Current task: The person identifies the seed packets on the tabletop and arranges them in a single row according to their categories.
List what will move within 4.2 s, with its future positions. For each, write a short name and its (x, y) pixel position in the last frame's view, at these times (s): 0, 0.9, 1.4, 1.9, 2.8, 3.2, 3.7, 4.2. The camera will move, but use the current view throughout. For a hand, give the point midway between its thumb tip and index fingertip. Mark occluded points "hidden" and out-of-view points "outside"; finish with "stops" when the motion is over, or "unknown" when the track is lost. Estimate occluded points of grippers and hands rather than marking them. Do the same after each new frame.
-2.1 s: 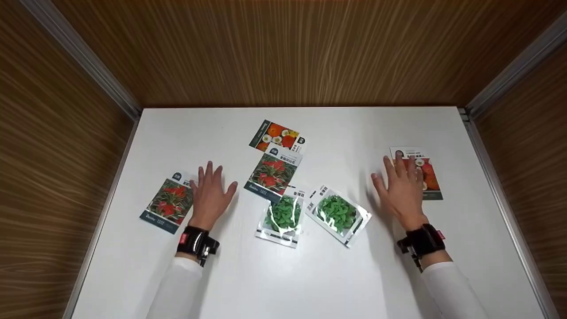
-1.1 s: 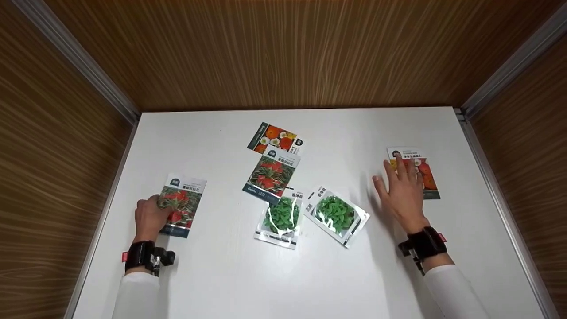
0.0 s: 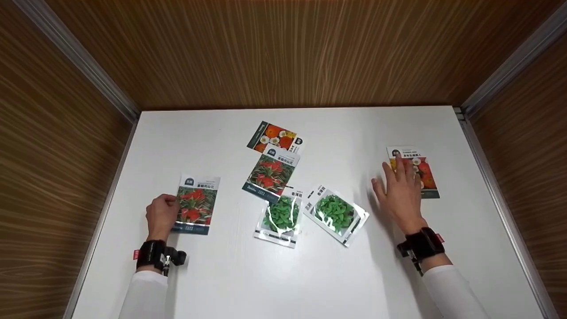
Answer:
red balsam flower seed packet: (271, 174) (271, 174) (271, 174) (273, 173) (272, 174) (261, 173) (235, 194) (230, 200)
left hand: (180, 199) (173, 198) (227, 170) (264, 166) (264, 164) (252, 164) (228, 184) (225, 196)
right hand: (384, 169) (383, 170) (375, 172) (364, 178) (355, 178) (337, 183) stops

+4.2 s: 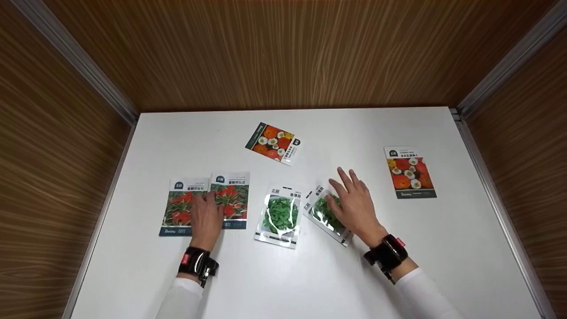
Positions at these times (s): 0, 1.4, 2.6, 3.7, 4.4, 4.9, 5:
green mint seed packet: (280, 216) (280, 216) (280, 216) (285, 215) (277, 199) (267, 200) (267, 200)
green mint seed packet: (334, 214) (333, 215) (364, 197) stops
left hand: (224, 196) (235, 197) (257, 196) (276, 203) (271, 197) (278, 202) (278, 204)
right hand: (333, 186) (329, 195) (350, 184) (312, 198) (297, 185) (285, 186) (284, 186)

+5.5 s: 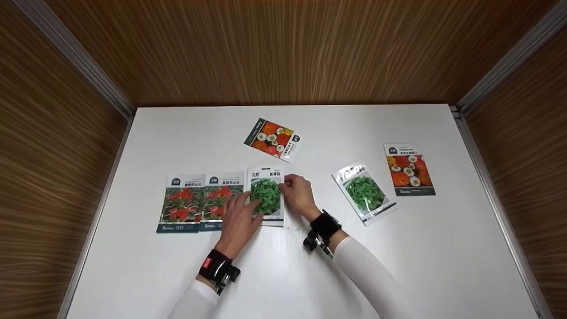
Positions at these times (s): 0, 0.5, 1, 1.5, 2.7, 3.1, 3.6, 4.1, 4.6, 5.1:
green mint seed packet: (364, 193) (364, 193) (364, 193) (364, 193) (363, 194) (363, 193) (366, 193) (365, 187) (349, 175) (328, 180)
left hand: (266, 205) (266, 210) (265, 211) (265, 211) (271, 188) (270, 189) (268, 191) (268, 188) (296, 180) (310, 179)
right hand: (285, 182) (286, 185) (286, 186) (298, 175) (372, 183) (372, 186) (380, 179) (382, 172) (369, 163) (345, 167)

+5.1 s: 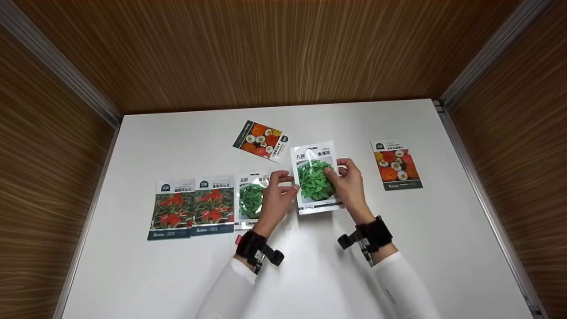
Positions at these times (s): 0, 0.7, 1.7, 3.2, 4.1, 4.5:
green mint seed packet: (316, 178) (298, 191) (296, 196) stops
left hand: (299, 178) (287, 188) (286, 193) (284, 187) (260, 182) (262, 182)
right hand: (333, 165) (318, 178) (314, 184) (319, 173) (285, 140) (283, 140)

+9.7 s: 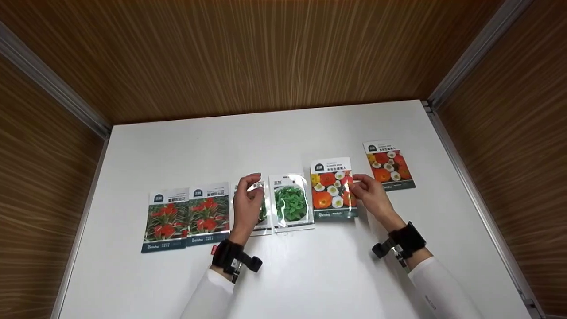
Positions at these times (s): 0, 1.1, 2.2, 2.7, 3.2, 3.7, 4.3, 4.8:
orange poppy seed packet: (388, 165) (388, 165) (389, 165) (391, 167) (395, 169) (393, 172) (372, 189) (370, 191)
left hand: (266, 180) (262, 182) (253, 182) (250, 182) stops
right hand: (354, 179) (353, 190) (400, 162) (401, 168) (408, 166) (413, 169) (394, 183) (392, 189)

